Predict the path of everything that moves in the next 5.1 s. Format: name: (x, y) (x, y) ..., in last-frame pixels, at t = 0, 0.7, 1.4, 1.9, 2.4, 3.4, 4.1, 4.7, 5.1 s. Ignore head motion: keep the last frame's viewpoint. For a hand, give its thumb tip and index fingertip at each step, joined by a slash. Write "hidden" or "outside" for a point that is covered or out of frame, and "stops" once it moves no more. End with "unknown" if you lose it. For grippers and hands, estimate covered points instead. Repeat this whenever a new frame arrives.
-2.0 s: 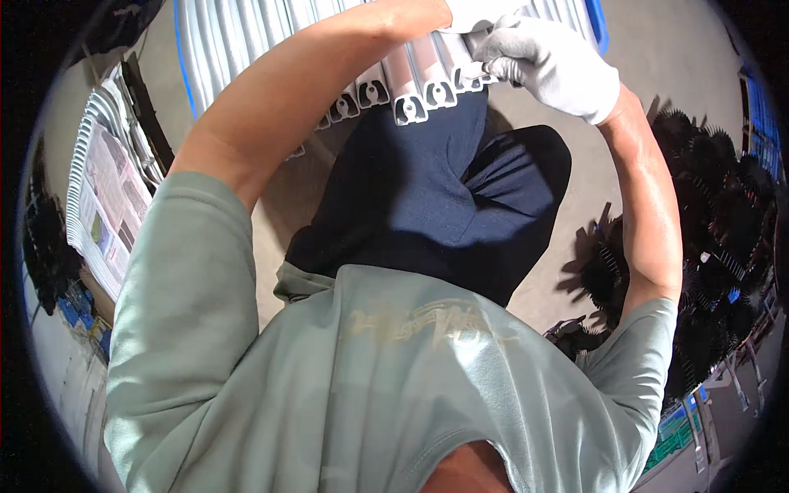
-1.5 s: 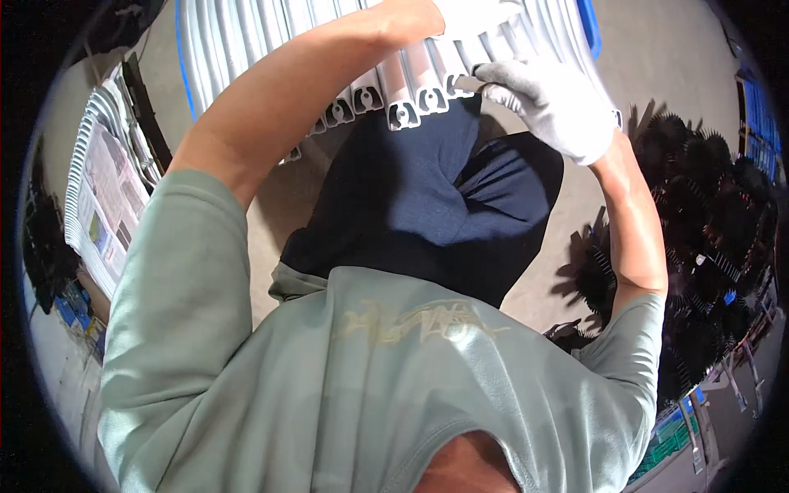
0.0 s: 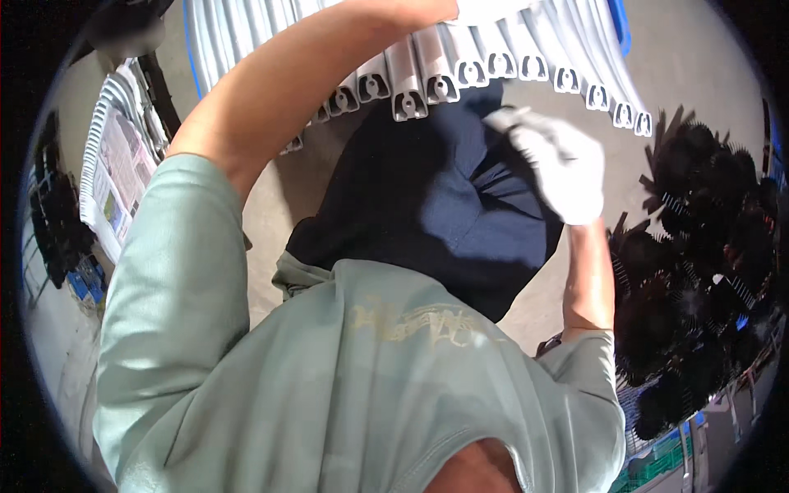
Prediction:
small metal deburring blade: (503, 121) (492, 94) (451, 98) (460, 83) (459, 89) (449, 100) (435, 82) (419, 127) (423, 82)
left hand: outside outside outside outside outside outside outside (443, 13)/outside (448, 6)/outside
right hand: (519, 137)/(512, 116) (515, 109)/(511, 86) (468, 122)/(466, 103) (475, 99)/(477, 80) (467, 113)/(466, 93) (468, 112)/(468, 96) (453, 97)/(454, 81) (447, 128)/(443, 113) (442, 96)/(441, 83)

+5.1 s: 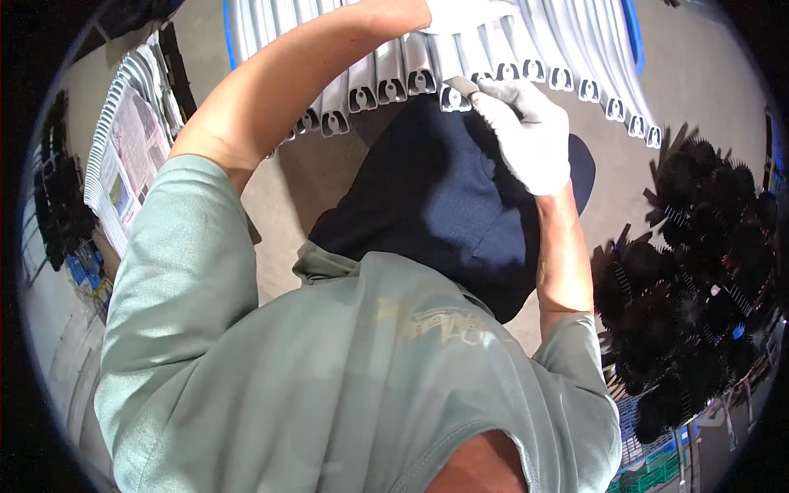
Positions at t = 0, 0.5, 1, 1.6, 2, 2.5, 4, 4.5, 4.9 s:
small metal deburring blade: (466, 88) (474, 101) (460, 141) (476, 93) (497, 101) (487, 129) (443, 97) (466, 158) (449, 96)
left hand: (484, 19)/(501, 4) (526, 3)/outside outside (516, 4)/outside (517, 27)/outside (417, 35)/(436, 10) (495, 11)/(500, 5) (494, 5)/outside (487, 18)/(509, 5)
right hand: (483, 103)/(482, 90) (491, 114)/(493, 99) (486, 137)/(487, 123) (485, 111)/(487, 97) (503, 121)/(507, 102) (451, 131)/(444, 116) (464, 102)/(469, 105) (483, 137)/(486, 139) (463, 107)/(467, 118)

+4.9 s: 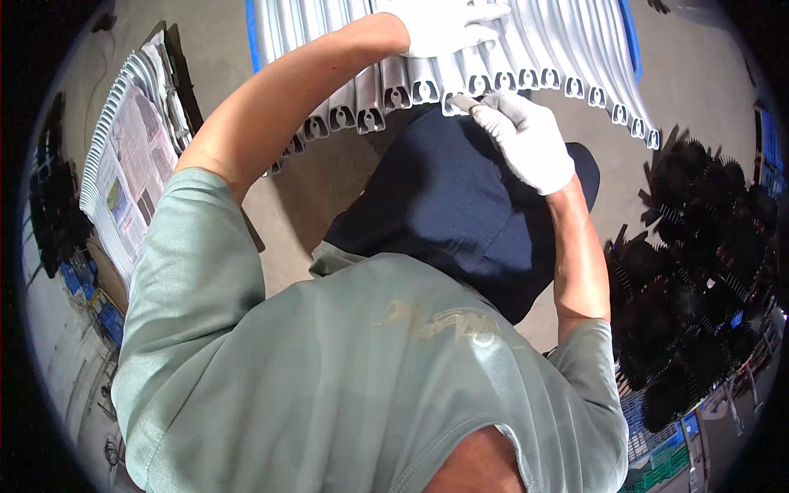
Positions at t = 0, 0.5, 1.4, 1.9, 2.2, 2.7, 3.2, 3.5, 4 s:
small metal deburring blade: (465, 104) (479, 118) (446, 88) (468, 103) (439, 98) (442, 97) (477, 129) (440, 95) (442, 98)
left hand: (497, 30)/(513, 17) (455, 33)/(475, 7) (467, 36)/(479, 2) (464, 53)/(491, 13) (468, 52)/(498, 13) (478, 60)/(510, 27) outside (474, 55)/(486, 29) (457, 89)/(497, 44)
right hand: (478, 114)/(481, 125) (492, 135)/(489, 143) (438, 108)/(437, 112) (451, 118)/(444, 123) (461, 105)/(462, 109) (457, 106)/(462, 117) (472, 157)/(472, 165) (456, 109)/(459, 116) (455, 112)/(456, 121)

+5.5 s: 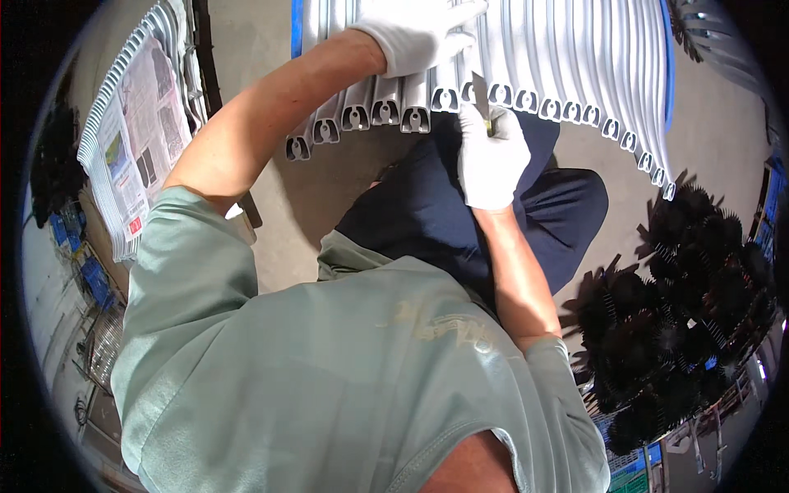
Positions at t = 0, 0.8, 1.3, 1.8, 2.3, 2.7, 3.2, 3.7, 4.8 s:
small metal deburring blade: (481, 97) (480, 111) (476, 106) (474, 128) (457, 123) (453, 136) (461, 121) (450, 179) (445, 150)
left hand: (471, 40)/(474, 14) (478, 64)/(490, 28) (490, 18)/outside (497, 58)/(507, 28) (486, 51)/(503, 21) (491, 48)/(502, 19) (495, 47)/(500, 19) (489, 46)/(502, 23) (492, 41)/(497, 13)
right hand: (474, 107)/(475, 114) (456, 126)/(448, 145) (461, 121)/(457, 148) (452, 146)/(448, 165) (475, 139)/(475, 142) (470, 152)/(469, 155) (477, 141)/(474, 145) (448, 197)/(450, 199) (455, 172)/(459, 177)

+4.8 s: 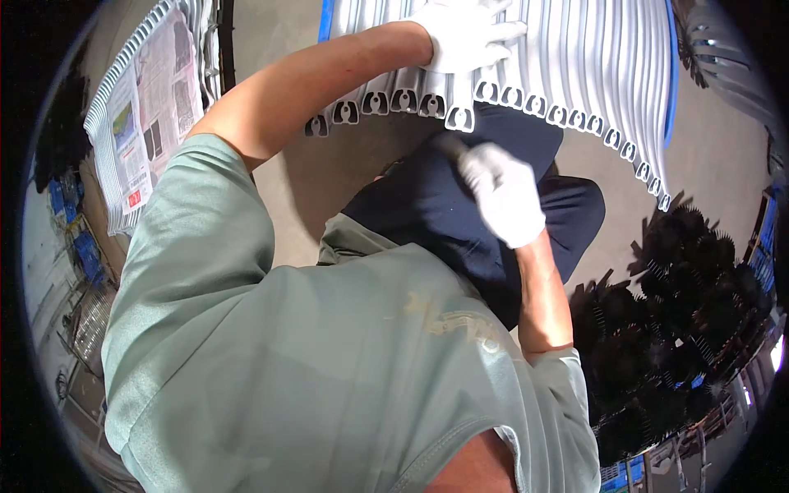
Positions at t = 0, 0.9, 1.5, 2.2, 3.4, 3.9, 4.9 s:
small metal deburring blade: (455, 149) (449, 108) (429, 110) (457, 143) (624, 218) (602, 246) (542, 318)
left hand: (509, 52)/(515, 26) (490, 37)/(505, 15) (490, 35)/(507, 14) (464, 40)/(487, 14) (616, 184)/(649, 171) (604, 189)/(635, 179) (244, 308)/(256, 289)
right hand: (463, 170)/(466, 176) (461, 128)/(462, 127) (442, 130)/(436, 139) (466, 163)/(458, 166) (617, 226)/(614, 211) (597, 249)/(594, 235) (539, 331)/(527, 321)

